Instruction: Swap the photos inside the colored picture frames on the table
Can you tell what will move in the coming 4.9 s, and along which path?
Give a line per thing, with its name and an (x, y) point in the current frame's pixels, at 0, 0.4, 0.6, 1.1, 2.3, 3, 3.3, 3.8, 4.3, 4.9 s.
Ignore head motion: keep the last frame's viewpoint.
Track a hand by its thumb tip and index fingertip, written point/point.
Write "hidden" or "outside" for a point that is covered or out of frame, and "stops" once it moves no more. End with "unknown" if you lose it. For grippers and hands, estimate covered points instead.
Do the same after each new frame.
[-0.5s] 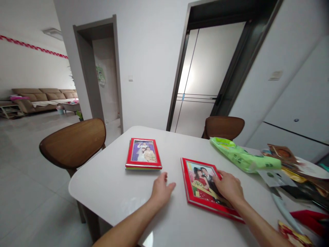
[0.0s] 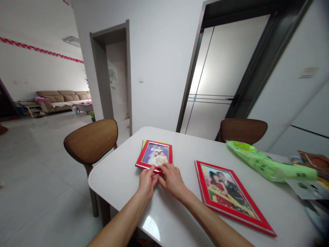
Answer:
smaller red picture frame: (155, 156) (163, 175) (189, 201) (166, 218) (164, 215) (166, 217) (165, 216) (169, 219) (172, 215) (179, 211)
brown backing board with metal clips: hidden hidden (180, 200) (162, 216) (158, 212) (159, 213) (158, 211) (160, 206) (127, 200) (115, 197)
purple wedding photo with cream printed back: (156, 155) (164, 174) hidden hidden hidden hidden hidden hidden (172, 212) (179, 208)
left hand: (153, 166)/(155, 165) (160, 183)/(160, 178) (177, 234)/(184, 212) outside/(175, 239) (144, 224)/(146, 198) (143, 222)/(146, 197) (144, 222)/(146, 196) (154, 215)/(150, 193) (120, 191)/(120, 194) (179, 242)/(172, 196)
right hand: (159, 176)/(157, 169) (179, 177)/(178, 169) (211, 180)/(198, 172) (184, 206)/(180, 187) (149, 196)/(147, 199) (160, 197)/(155, 192) (160, 194)/(160, 187) (175, 211)/(170, 199) (186, 205)/(188, 192) (190, 199)/(195, 183)

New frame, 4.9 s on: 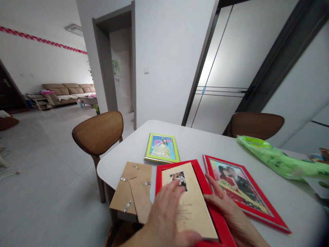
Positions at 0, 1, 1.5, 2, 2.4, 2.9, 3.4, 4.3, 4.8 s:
smaller red picture frame: (191, 202) (183, 204) (181, 204) (181, 204) (181, 204) (181, 204) (181, 204) (182, 202) (183, 203)
brown backing board with metal clips: (134, 190) (134, 190) (134, 190) (134, 190) (134, 190) (134, 190) (134, 190) (182, 200) (183, 201)
purple wedding photo with cream printed back: (187, 199) (150, 193) (157, 178) (190, 206) (187, 203) (183, 202) (180, 198) hidden hidden
left hand: (190, 232)/(183, 188) (134, 206)/(138, 190) (153, 199)/(158, 180) (165, 212)/(164, 189) (167, 229)/(173, 207) (171, 232)/(173, 208) (121, 215)/(129, 189) (183, 232)/(176, 202) outside/(176, 207)
right hand: (203, 192)/(206, 176) (188, 191)/(188, 181) (165, 176)/(160, 169) (199, 190)/(192, 179) (194, 187)/(187, 176) (189, 184)/(192, 185) (156, 201)/(155, 190) (200, 227)/(192, 208) (198, 196)/(193, 191)

